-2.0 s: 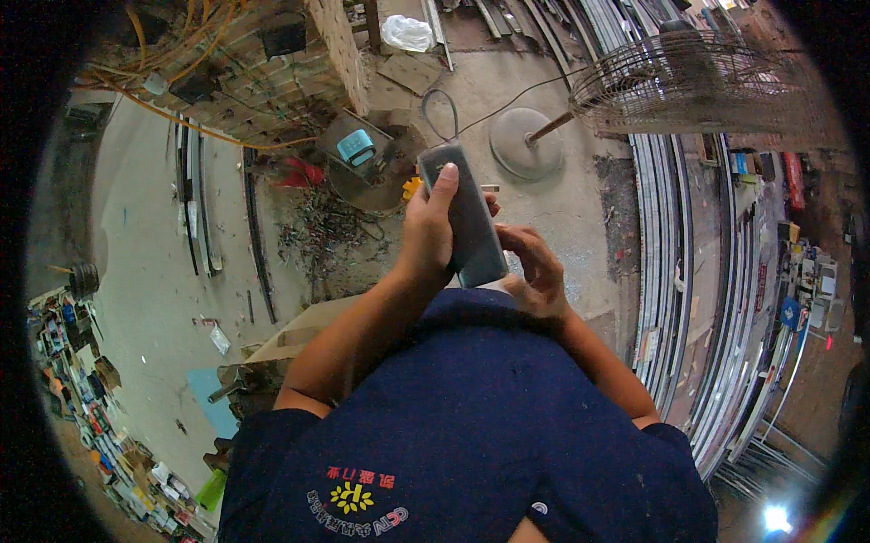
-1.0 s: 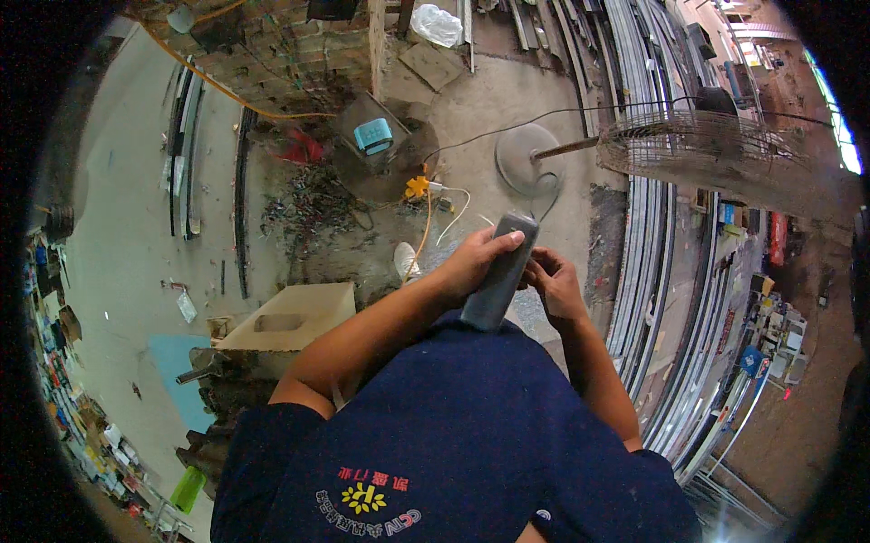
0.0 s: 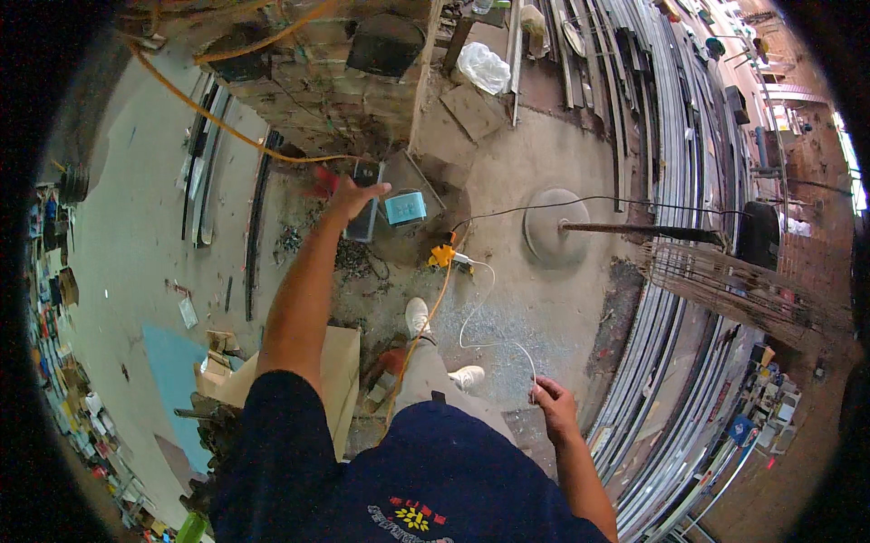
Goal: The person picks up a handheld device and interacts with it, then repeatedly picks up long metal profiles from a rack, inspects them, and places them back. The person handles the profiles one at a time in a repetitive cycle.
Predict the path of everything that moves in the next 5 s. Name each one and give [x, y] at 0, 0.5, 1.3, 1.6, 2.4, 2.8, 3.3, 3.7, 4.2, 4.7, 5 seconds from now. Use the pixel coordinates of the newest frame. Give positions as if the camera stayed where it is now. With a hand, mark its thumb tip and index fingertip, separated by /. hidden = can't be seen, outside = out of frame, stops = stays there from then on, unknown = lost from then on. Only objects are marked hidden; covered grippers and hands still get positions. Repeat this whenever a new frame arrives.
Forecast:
gray power bank with loop strap: [363, 201] [411, 160] [393, 173] stops
white charging cable: [465, 333] [468, 336] [480, 318] [488, 288] [423, 214] stops
left hand: [386, 189]/[366, 168] [409, 174]/[403, 149] [428, 343]/[422, 327] [400, 369]/[390, 354] [489, 467]/[490, 465] [494, 480]/[495, 476] [477, 540]/[475, 536] [489, 493]/[487, 491] outside outside outside
right hand: [535, 389]/[534, 381] [538, 409]/[536, 404] [524, 341]/[525, 335] [514, 221]/[513, 217] [437, 342]/[426, 332] [491, 325]/[494, 321] [519, 361]/[521, 359] [487, 361]/[486, 352] [393, 459]/[390, 450] [458, 406]/[464, 404] [454, 446]/[453, 443]

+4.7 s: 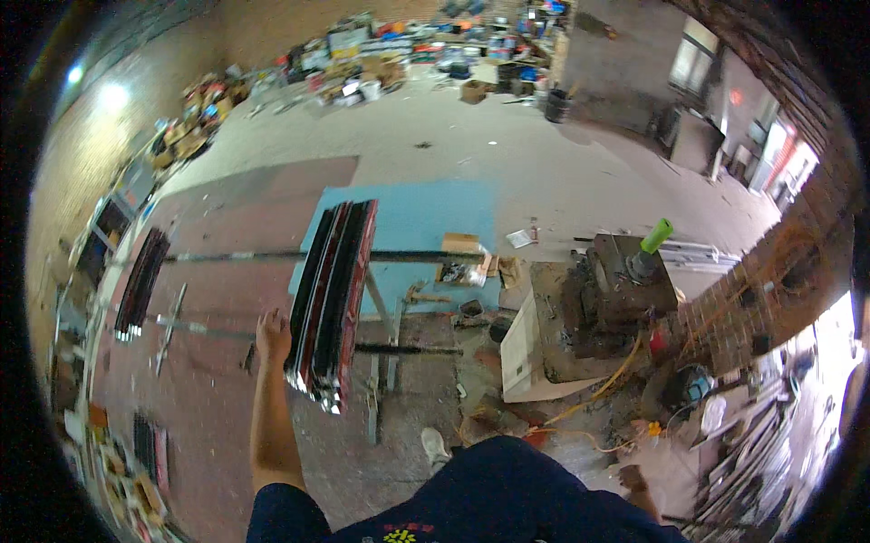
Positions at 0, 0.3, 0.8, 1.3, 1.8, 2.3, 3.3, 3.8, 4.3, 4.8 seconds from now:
long black metal profile with red film: [310, 299] [316, 296] [293, 270] [433, 356] [531, 519] outside outside outside outside [612, 457]
left hand: [278, 319]/[274, 313] [298, 295]/[295, 298] [275, 276]/[271, 278] [370, 369]/[368, 358] [538, 516]/[545, 513] [519, 519]/[538, 510] [408, 514]/[406, 500] [404, 494]/[403, 482] [399, 499]/[398, 489] [453, 456]/[447, 451]
right hand: [617, 465]/[617, 469] [586, 477]/[584, 477] [574, 478]/[575, 473] [551, 463]/[553, 454] [556, 537]/[561, 535] outside outside outside outside [620, 490]/[620, 493]

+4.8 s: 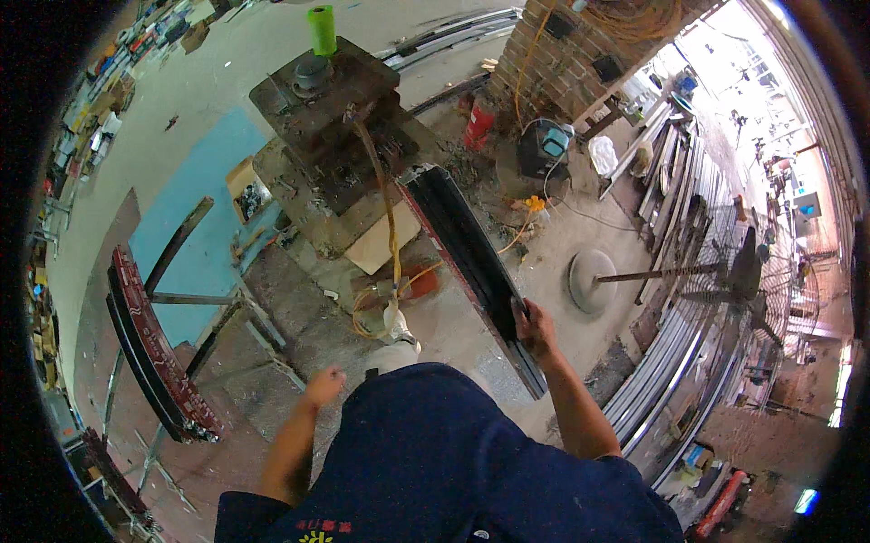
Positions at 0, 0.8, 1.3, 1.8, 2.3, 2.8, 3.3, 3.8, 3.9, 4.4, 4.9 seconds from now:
long black metal profile with red film: [483, 276] [472, 240] [473, 238] [470, 236] [468, 229] [469, 230] [452, 230] [496, 218] [512, 204] [552, 175] [593, 171]
left hand: [341, 376]/[337, 372] [426, 183]/[410, 197] [402, 163]/[385, 178] [414, 173]/[393, 184] [414, 165]/[400, 189] [414, 163]/[397, 192] [411, 170]/[388, 183] [483, 169]/[470, 164] [511, 157]/[493, 151] [576, 125]/[546, 120] [605, 168]/[589, 142]
right hand: [517, 310]/[521, 312] [502, 257]/[513, 265] [542, 295]/[552, 300] [549, 303]/[554, 306] [559, 320]/[561, 314] [560, 323]/[561, 314] [513, 299]/[520, 298] [530, 287]/[534, 285] [539, 279]/[543, 276] [549, 247]/[550, 241] [574, 207]/[576, 196]

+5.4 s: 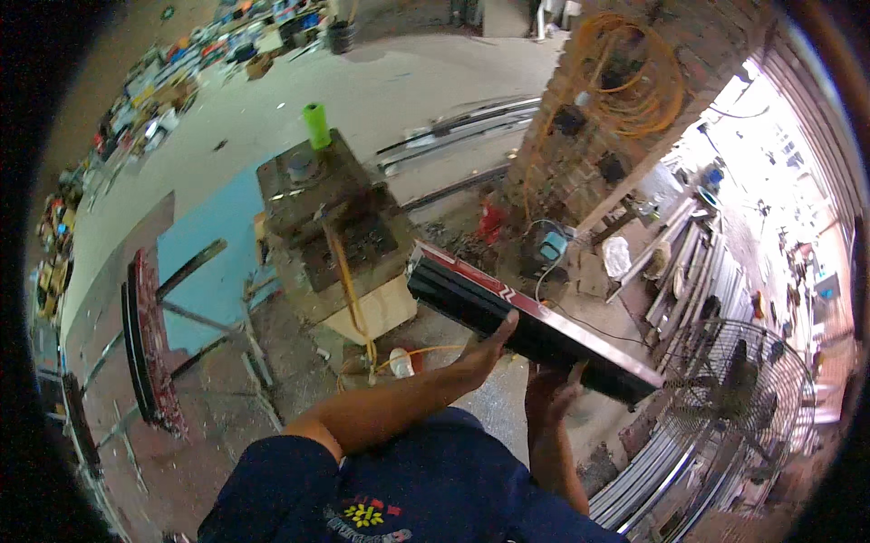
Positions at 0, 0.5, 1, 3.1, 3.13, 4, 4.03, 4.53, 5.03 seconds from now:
long black metal profile with red film: [533, 329] [447, 332] [418, 345] [407, 329] [407, 330] [436, 350] [442, 353] [398, 335] [192, 293]
left hand: [510, 323]/[510, 327] [431, 294]/[419, 314] [396, 294]/[391, 311] [380, 277]/[359, 291] [383, 276]/[361, 290] [410, 300]/[401, 304] [415, 303]/[407, 307] [350, 336]/[346, 303] [213, 309]/[212, 300]
right hand: [587, 357]/[567, 336] [498, 396]/[507, 392] [476, 403]/[481, 415] [455, 383]/[455, 389] [454, 382]/[454, 387] [483, 412]/[480, 416] [487, 417]/[484, 421] [472, 411]/[474, 410] [270, 348]/[276, 324]

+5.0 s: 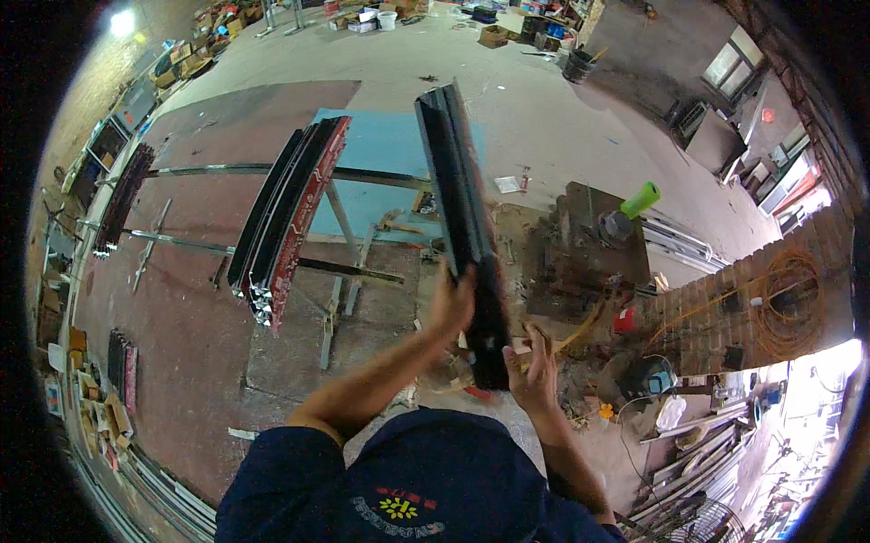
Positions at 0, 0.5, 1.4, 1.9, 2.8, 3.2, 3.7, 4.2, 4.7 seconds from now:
long black metal profile with red film: [468, 238] [378, 231] [371, 224] stops
long black metal profile with red film: [298, 217] [298, 217] [304, 193] [330, 168] [551, 503] [505, 532] outside outside [541, 487]
left hand: [471, 268]/[465, 254] [377, 228]/[363, 226] [312, 213]/[286, 195] [304, 214]/[288, 173] [552, 518]/[582, 515] [429, 444]/[440, 425] [396, 441]/[394, 423] [426, 449]/[424, 430] [535, 443]/[525, 417]
right hand: [513, 350]/[528, 332] [524, 449]/[534, 445] [508, 449]/[514, 442] [494, 433]/[502, 422] [535, 519]/[538, 519] [506, 542]/outside outside outside [546, 513]/[545, 510]

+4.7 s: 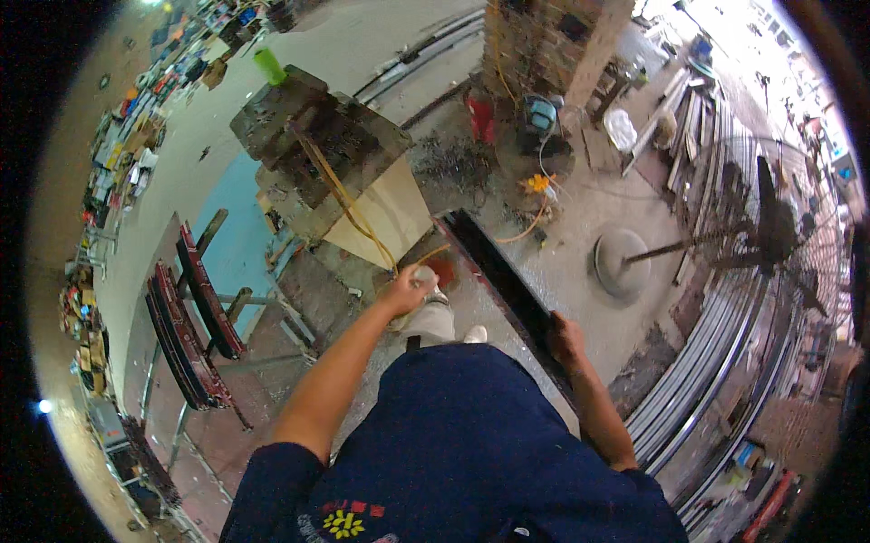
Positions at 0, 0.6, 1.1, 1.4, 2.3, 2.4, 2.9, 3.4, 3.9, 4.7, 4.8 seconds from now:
long black metal profile with red film: [521, 304] [455, 224] [449, 211] [450, 209] [444, 207] [444, 210] [460, 221] [636, 191] [518, 218] [434, 222] [435, 223]
left hand: [435, 280]/[418, 269] [382, 171]/[383, 176] [395, 155]/[388, 171] [390, 167]/[386, 172] [384, 159]/[380, 172] [383, 162]/[377, 174] [411, 174]/[408, 188] [556, 227]/[548, 206] [462, 188]/[481, 195] [381, 177]/[390, 196] [384, 177]/[389, 197]
right hand: [549, 322]/[550, 320] [519, 275]/[532, 285] [517, 261]/[527, 267] [519, 260]/[531, 268] [526, 267]/[529, 266] [519, 265]/[526, 268] [522, 282]/[529, 284] [601, 215]/[603, 199] [556, 245]/[535, 242] [499, 266]/[509, 282] [497, 263]/[506, 280]

